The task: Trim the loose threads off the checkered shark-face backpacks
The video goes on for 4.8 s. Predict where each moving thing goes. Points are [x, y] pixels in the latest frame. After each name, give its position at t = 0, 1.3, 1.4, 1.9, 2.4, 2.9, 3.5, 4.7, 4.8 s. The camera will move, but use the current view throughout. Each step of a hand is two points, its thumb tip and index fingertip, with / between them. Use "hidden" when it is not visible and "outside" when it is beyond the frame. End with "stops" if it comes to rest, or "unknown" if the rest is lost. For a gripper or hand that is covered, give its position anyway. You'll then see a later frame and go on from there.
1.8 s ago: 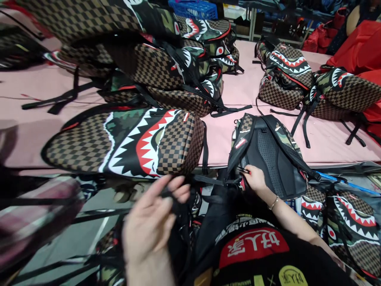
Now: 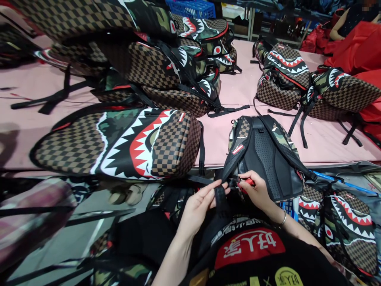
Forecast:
left hand: [218, 192]/[221, 183] [183, 192]/[184, 202] [175, 192]/[175, 191] [223, 172]/[224, 170] [230, 172]/[233, 172] [233, 175]/[222, 165] [239, 183]/[234, 181] [235, 185]/[235, 179] [236, 186]/[235, 179]
right hand: [241, 182]/[239, 180] [247, 178]/[245, 176] [245, 178]/[244, 174] [235, 180]/[236, 186] [239, 177]/[233, 178] [235, 172]/[240, 179] [235, 167]/[239, 176] [249, 181]/[246, 181] [246, 183]/[243, 183]

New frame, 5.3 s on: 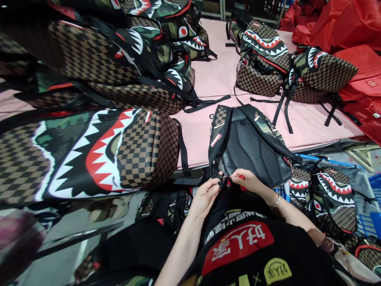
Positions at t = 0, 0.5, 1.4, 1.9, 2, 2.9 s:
red-handled thread snips: [238, 177] [235, 176] [234, 174] [235, 185] [236, 184] [228, 176]
right hand: [231, 179]/[232, 182] [230, 180]/[231, 182] [228, 179]/[228, 180] [228, 181]/[231, 183] [229, 175]/[231, 180] [228, 175]/[227, 176]

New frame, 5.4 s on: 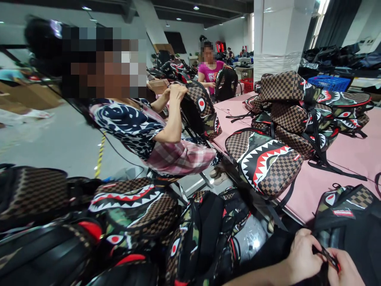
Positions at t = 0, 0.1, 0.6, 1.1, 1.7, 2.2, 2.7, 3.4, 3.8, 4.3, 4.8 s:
checkered camo backpack with black padded back: [352, 232] [367, 246] outside outside outside [367, 246] [362, 245] [376, 248] [375, 249] stops
red-handled thread snips: [329, 258] [334, 257] [350, 258] [362, 274] [354, 269] outside outside outside outside outside outside
left hand: [329, 260]/[327, 251] [331, 264]/[329, 254] [341, 263]/[342, 265] [338, 256]/[336, 250] [334, 252]/[330, 245] [312, 202]/[306, 196] unknown
right hand: [329, 260]/[326, 254] [333, 256]/[328, 252] [344, 246]/[342, 241] [359, 270]/[356, 261] [354, 267]/[347, 261] outside outside outside outside outside outside

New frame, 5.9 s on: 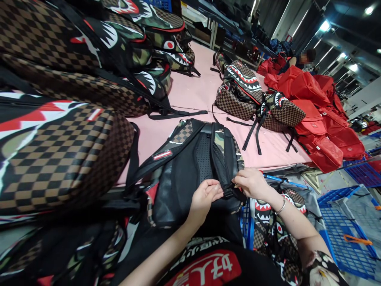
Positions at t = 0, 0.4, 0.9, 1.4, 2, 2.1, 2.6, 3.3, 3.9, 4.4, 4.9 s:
checkered camo backpack with black padded back: [196, 172] [197, 172] [195, 172] [194, 172] [194, 172] [194, 173] [194, 173] [206, 157] [207, 162] [208, 168] [209, 176]
red-handled thread snips: [235, 185] [239, 192] [231, 197] [242, 190] [229, 181] [230, 182] [228, 182] [235, 187] [247, 196] [244, 197] [240, 198]
left hand: [220, 185]/[217, 184] [224, 187]/[220, 189] [227, 181]/[218, 188] [215, 177]/[218, 178] [218, 178]/[218, 183] [218, 178]/[217, 184] [218, 179]/[217, 183] [224, 182]/[220, 182] unknown
right hand: [236, 184]/[235, 184] [230, 200]/[231, 188] [231, 197]/[229, 199] [236, 193]/[237, 182] [232, 182]/[231, 181] [233, 182]/[232, 180] [230, 183]/[228, 182] [235, 188]/[231, 185] [237, 199]/[236, 188] unknown

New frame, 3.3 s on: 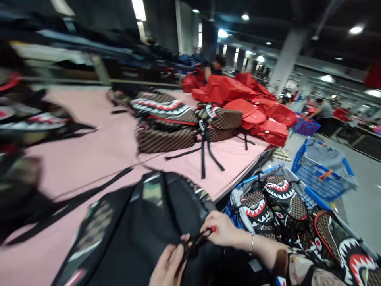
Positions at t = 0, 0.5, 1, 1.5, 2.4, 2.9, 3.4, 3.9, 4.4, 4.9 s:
checkered camo backpack with black padded back: [140, 238] [142, 247] [144, 256] [147, 267] [146, 260] [150, 256] stops
red-handled thread snips: [207, 232] [220, 233] [215, 240] [209, 248] [191, 259] [189, 257] [190, 249] [178, 254] [169, 274] [186, 260]
right hand: [207, 232]/[200, 234] [209, 249]/[204, 235] unknown

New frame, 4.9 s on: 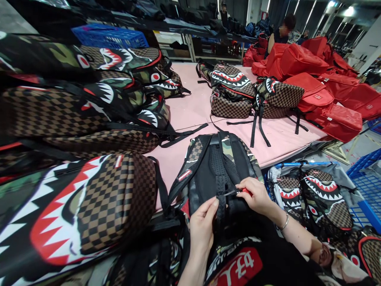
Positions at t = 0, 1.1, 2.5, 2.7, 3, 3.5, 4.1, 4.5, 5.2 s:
checkered camo backpack with black padded back: [220, 180] [219, 179] [218, 180] [216, 184] [222, 184] [221, 184] [213, 183] stops
red-handled thread snips: [239, 191] [252, 190] hidden [255, 195] [249, 180] [255, 184] [253, 188] [253, 182] [260, 183]
left hand: [219, 202]/[218, 196] [233, 178]/[230, 187] [244, 183]/[240, 184] [251, 190]/[247, 193] [248, 192]/[246, 189] [244, 190]/[239, 189] [243, 184]/[243, 182] [248, 185]/[247, 185] [246, 185]/[245, 185]
right hand: [238, 193]/[236, 190] [253, 188]/[248, 188] unknown

